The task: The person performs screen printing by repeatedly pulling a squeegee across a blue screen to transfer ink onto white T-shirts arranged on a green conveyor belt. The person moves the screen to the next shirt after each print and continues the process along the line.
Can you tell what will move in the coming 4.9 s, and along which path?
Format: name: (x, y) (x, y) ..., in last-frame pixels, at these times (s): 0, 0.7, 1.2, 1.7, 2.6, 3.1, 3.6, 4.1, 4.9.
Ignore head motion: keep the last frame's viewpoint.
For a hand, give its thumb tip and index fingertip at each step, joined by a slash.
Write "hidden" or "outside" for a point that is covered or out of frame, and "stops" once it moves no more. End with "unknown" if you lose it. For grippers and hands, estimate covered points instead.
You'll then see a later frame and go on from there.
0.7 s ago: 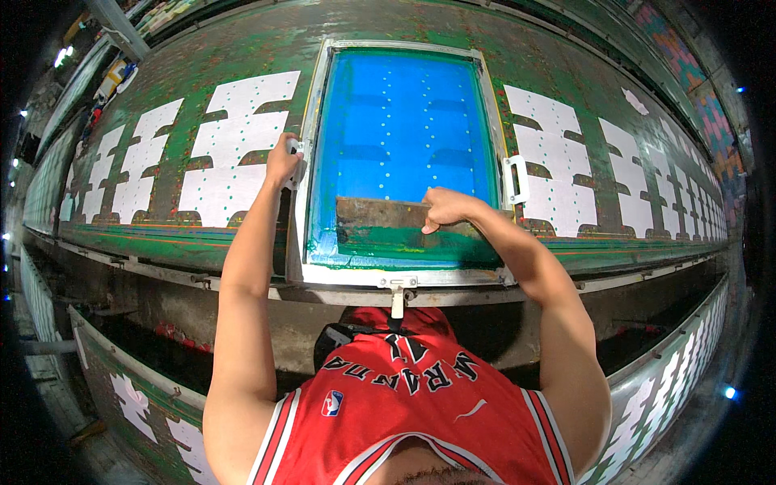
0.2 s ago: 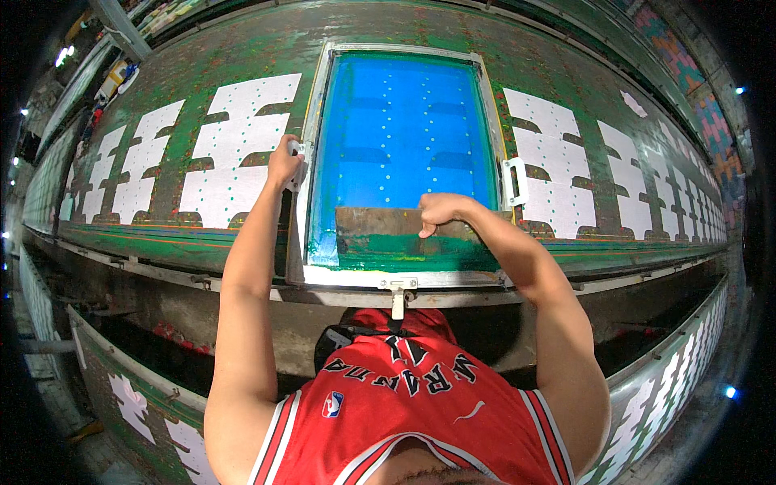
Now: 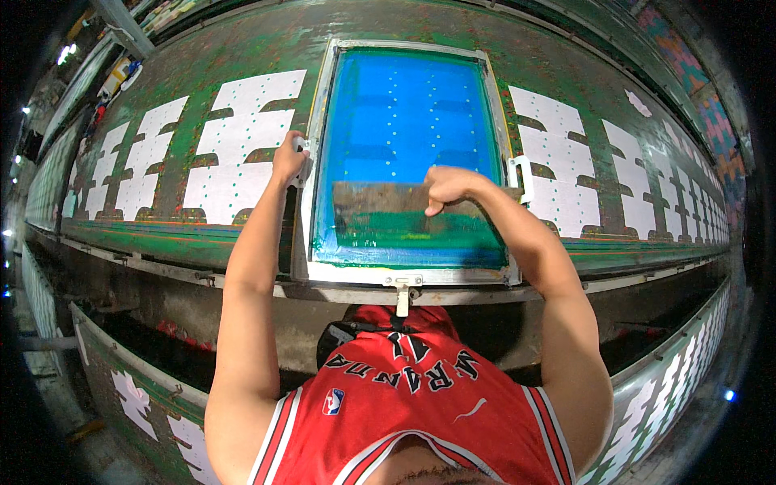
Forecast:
wooden squeegee: (422, 206) (414, 256) (419, 247) (421, 266) (414, 98) (411, 55) (413, 52) (418, 63) (420, 201)
right hand: (431, 216)/(435, 206) (421, 270)/(423, 257) (428, 256)/(429, 250) (425, 279)/(426, 265) (420, 102)/(420, 97) (419, 55)/(421, 53) (423, 52)/(424, 52) (424, 63)/(425, 62) (427, 202)/(423, 198)

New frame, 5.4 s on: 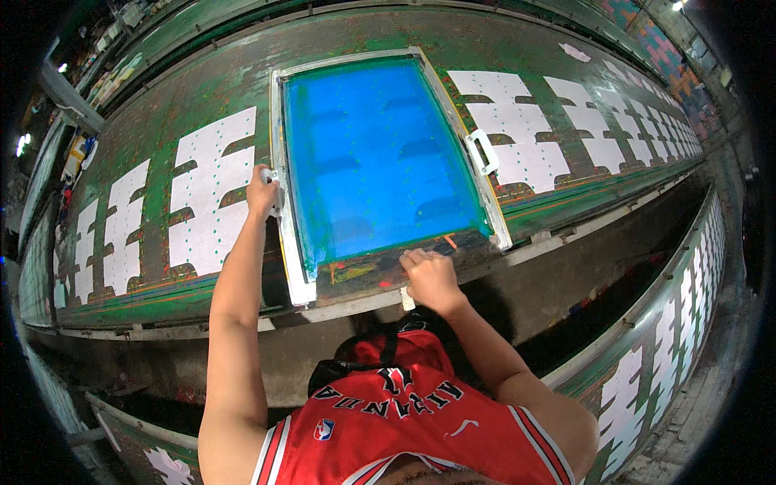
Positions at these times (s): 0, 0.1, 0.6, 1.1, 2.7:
wooden squeegee: (403, 267) (404, 268) (395, 272) (387, 278) (418, 263)
blue printing screen with metal frame: (373, 164) (374, 164) (371, 160) (367, 161) (400, 134)
left hand: (275, 181)/(266, 167) (275, 181)/(265, 167) (270, 185)/(253, 182) (267, 188)/(250, 189) (264, 172)/(253, 172)
right hand: (414, 277)/(406, 262) (414, 280)/(406, 263) (480, 200)/(480, 195) (499, 157)/(490, 163) (509, 153)/(507, 138)

